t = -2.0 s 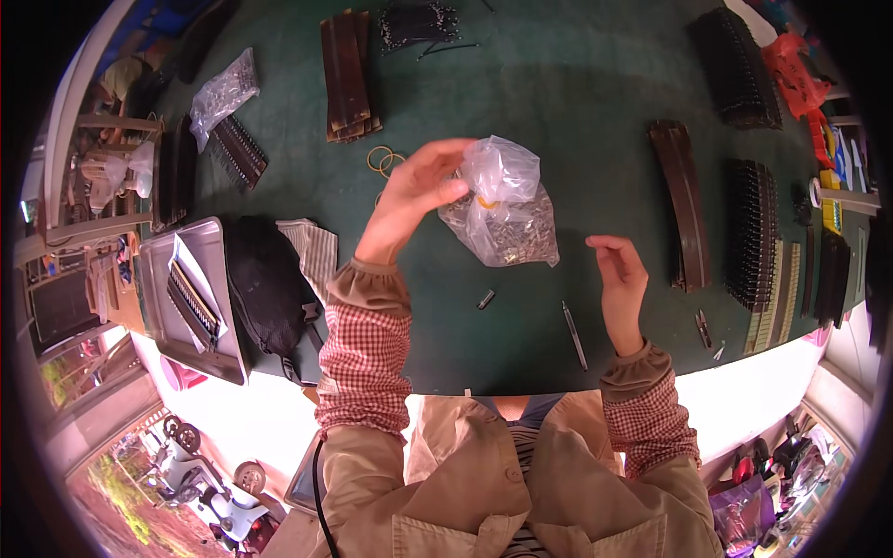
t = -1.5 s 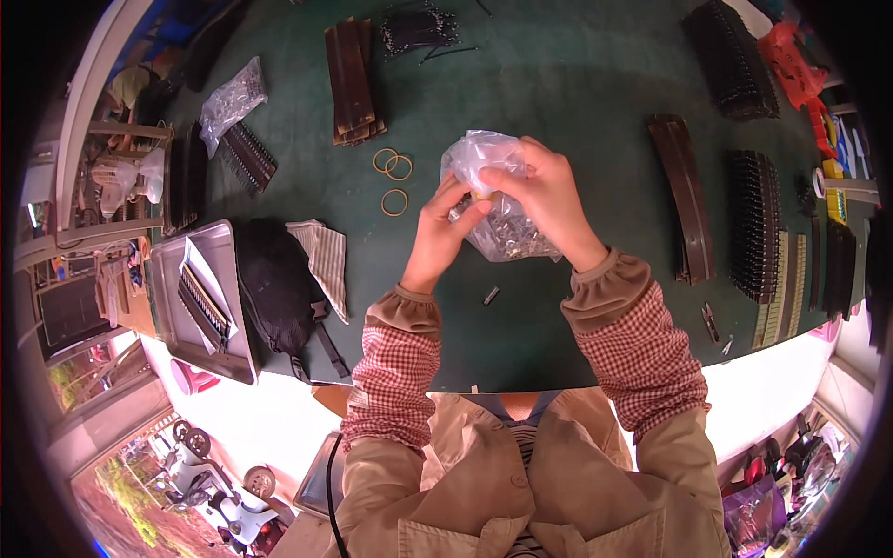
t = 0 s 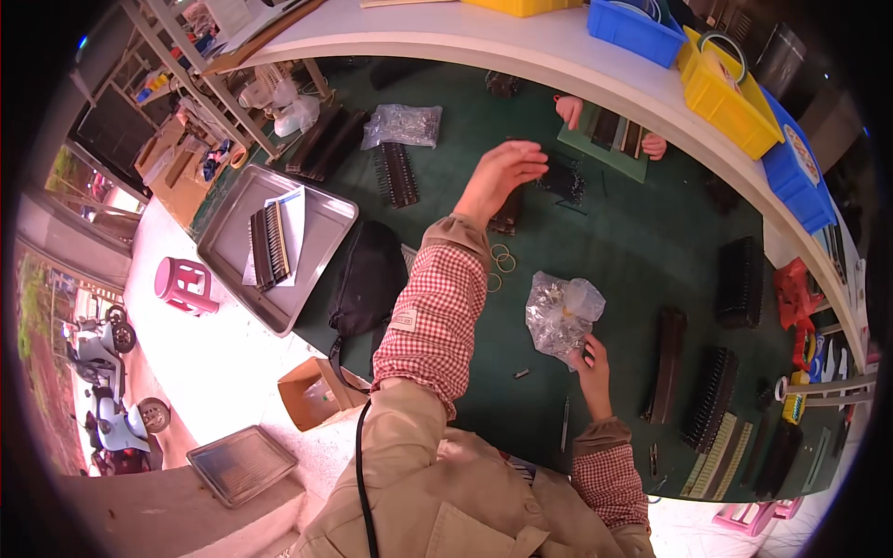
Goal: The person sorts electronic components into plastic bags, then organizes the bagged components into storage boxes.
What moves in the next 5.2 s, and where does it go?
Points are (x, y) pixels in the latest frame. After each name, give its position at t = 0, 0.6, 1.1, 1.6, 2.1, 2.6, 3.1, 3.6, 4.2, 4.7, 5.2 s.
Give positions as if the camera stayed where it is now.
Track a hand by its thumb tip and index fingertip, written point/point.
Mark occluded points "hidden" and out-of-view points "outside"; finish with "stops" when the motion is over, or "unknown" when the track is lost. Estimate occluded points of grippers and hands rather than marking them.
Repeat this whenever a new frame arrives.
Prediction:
clear plastic bag of metal parts with tied neck: (561, 317) (559, 313) (568, 319) (557, 319) (460, 337) stops
slim pen: (565, 423) (565, 423) (565, 423) (565, 423) (565, 423) (565, 423) (566, 419) (568, 413) (560, 412) (561, 408) (730, 366)
small pen cap: (522, 372) (522, 372) hidden hidden hidden (549, 404) (541, 401) (544, 394) (545, 398) (555, 399) (742, 353)
left hand: (519, 149)/(535, 148) (487, 262)/(491, 259) (581, 322)/(573, 295) (562, 302)/(558, 294) (459, 318)/(455, 310) (520, 383)/(513, 365) (535, 398)/(534, 400) (536, 384)/(537, 386) (538, 389)/(538, 391) (547, 389)/(546, 392) (485, 345)/(489, 344)
right hand: (573, 354)/(589, 335) (568, 338)/(595, 317) (572, 359)/(588, 340) (581, 353)/(586, 341) (518, 382)/(514, 368) (543, 411)/(554, 403) (555, 425)/(566, 421) (575, 425)/(580, 421) (571, 424)/(575, 419) (565, 422)/(570, 418) (711, 392)/(722, 381)

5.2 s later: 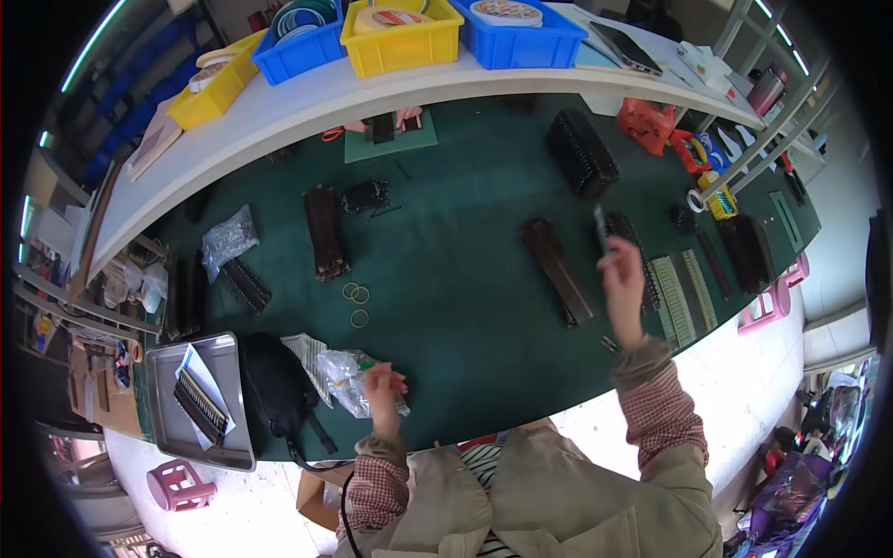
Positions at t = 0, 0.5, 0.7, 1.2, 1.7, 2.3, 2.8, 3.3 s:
clear plastic bag of metal parts with tied neck: (352, 382) (352, 382) (352, 382) (371, 377) (391, 360) (225, 278) (144, 304) (157, 311)
left hand: (388, 370)/(393, 367) (355, 402)/(356, 400) (288, 428)/(288, 426) (333, 380)/(316, 359) (393, 361)/(384, 353) (182, 280)/(191, 278) (120, 307)/(131, 315) (145, 304)/(153, 314)
right hand: (602, 265)/(605, 248) (608, 34)/(602, 28) (575, 178)/(573, 164) (396, 378)/(395, 359) (392, 367)/(393, 364) (366, 320)/(363, 308) (436, 363)/(438, 354) (449, 360)/(451, 355)

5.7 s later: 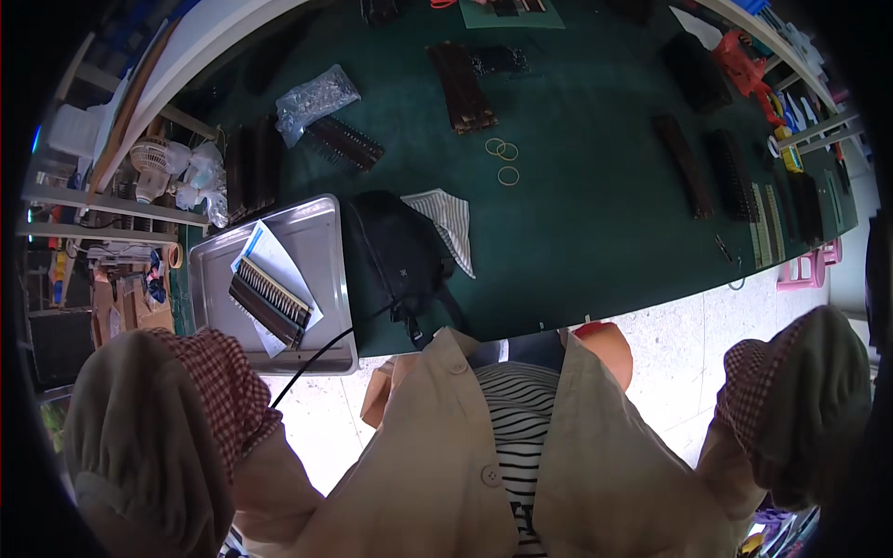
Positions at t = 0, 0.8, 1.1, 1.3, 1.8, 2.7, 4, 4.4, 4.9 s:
yellow rubber bands: (504, 158) (502, 155) (494, 158) (496, 159) (466, 243) (516, 224) hidden hidden (769, 280)
striped cloth: (446, 222) (446, 222) (446, 222) (446, 222) (445, 223) (483, 184) stops
black waist pouch: (396, 254) (396, 254) (396, 254) (396, 254) (396, 254) (410, 263) (618, 210) (624, 210) (659, 205)
left hand: (54, 387)/(41, 357) (464, 263)/(472, 264) (460, 310)/(465, 310) (443, 334)/(448, 333) (382, 306)/(369, 300) (402, 265)/(374, 253) (636, 212)/(605, 193) (650, 207)/(612, 189) (680, 209)/(669, 200)

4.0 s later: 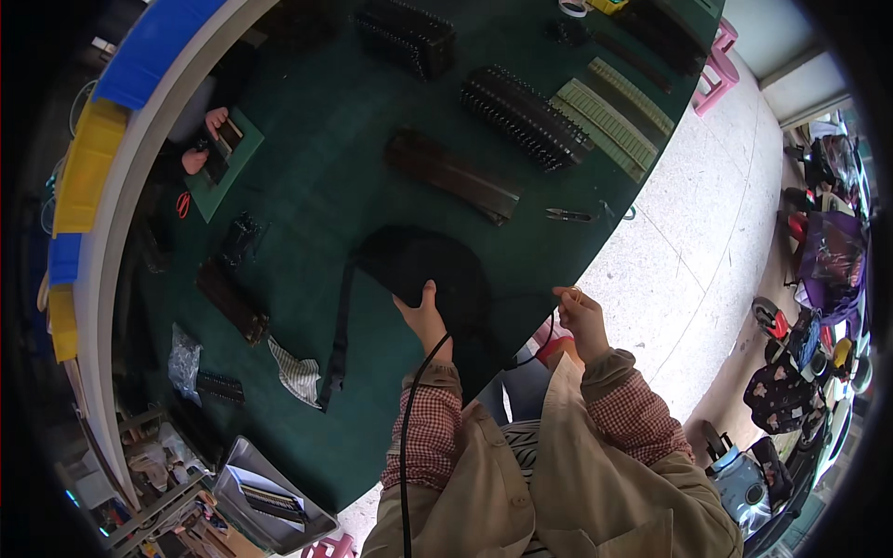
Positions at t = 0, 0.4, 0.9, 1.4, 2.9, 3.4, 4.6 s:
yellow rubber bands: hidden hidden (679, 166) (681, 57) hidden hidden hidden
black waist pouch: (421, 276) (429, 267) stops
left hand: (425, 283)/(389, 284) (434, 267)/(394, 272) (430, 292)/(420, 278) (564, 266)/(575, 279) (564, 303)/(560, 310) (563, 318)/(553, 321) (570, 304)/(581, 303)
right hand: (564, 293)/(554, 291) (599, 289)/(589, 285) (670, 174)/(664, 171) (666, 68)/(665, 65) (603, 7)/(599, 5) (611, 2)/(605, 1) (659, 76)/(673, 93)

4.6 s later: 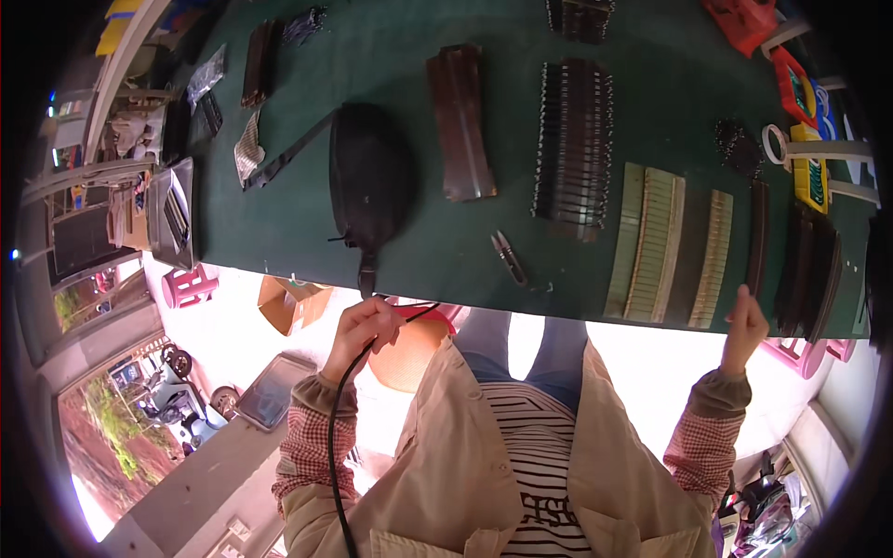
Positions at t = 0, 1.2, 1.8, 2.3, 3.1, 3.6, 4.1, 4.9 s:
pink stool with brown cushion: (407, 349) (407, 349) (497, 337) (537, 344) (547, 336) (560, 337) (558, 336) (567, 332)
open cardboard box: (293, 303) (293, 303) (293, 303) (293, 303) (292, 299) (380, 292) (424, 294) (424, 294)
left hand: (386, 311)/(401, 321) (315, 384)/(327, 382) (327, 397)/(338, 394) (351, 348)/(356, 340) (322, 299)/(321, 296) (428, 281)/(430, 279) (514, 307)/(512, 297) (323, 292)/(324, 286)
right hand: (745, 288)/(734, 315) (478, 338)/(477, 340) (562, 323)/(554, 318) (586, 348)/(589, 338) (536, 370)/(536, 365) (546, 411)/(548, 405) (598, 369)/(607, 362) (598, 361)/(608, 347)

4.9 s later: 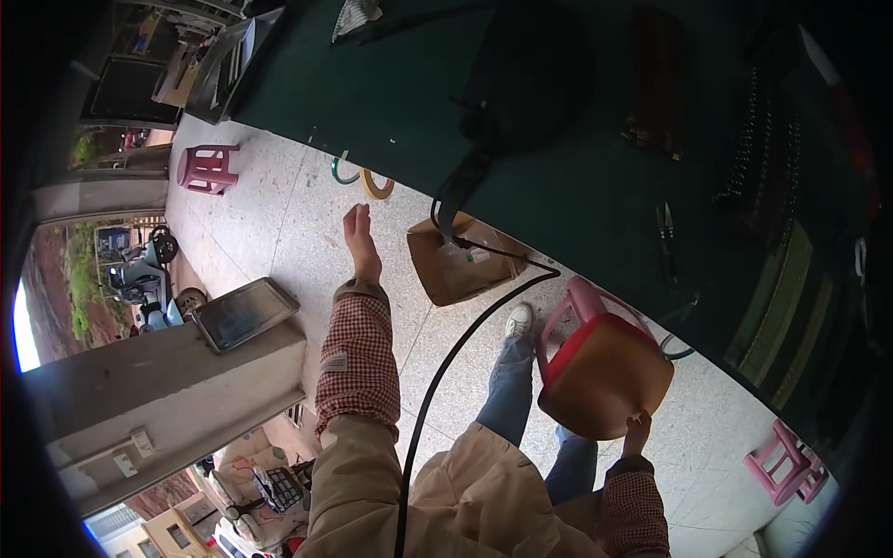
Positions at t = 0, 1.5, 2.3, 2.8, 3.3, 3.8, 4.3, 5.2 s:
pink stool with brown cushion: (606, 377) (613, 388) (597, 393) (626, 388) (651, 373) (663, 360) (675, 375) (675, 375)
left hand: (362, 211)/(364, 206) (597, 366)/(569, 341) (600, 349)/(583, 338) (614, 343)/(601, 332) (645, 360)/(654, 335) (652, 354)/(652, 328) (638, 316)/(639, 311) (579, 337)/(575, 335)
right hand: (628, 419)/(642, 407) (659, 394)/(657, 391) (649, 386)/(633, 386) (679, 384)/(670, 382) (667, 378)/(684, 357) (692, 349)/(691, 342) (715, 365)/(714, 358) (684, 380)/(681, 371)

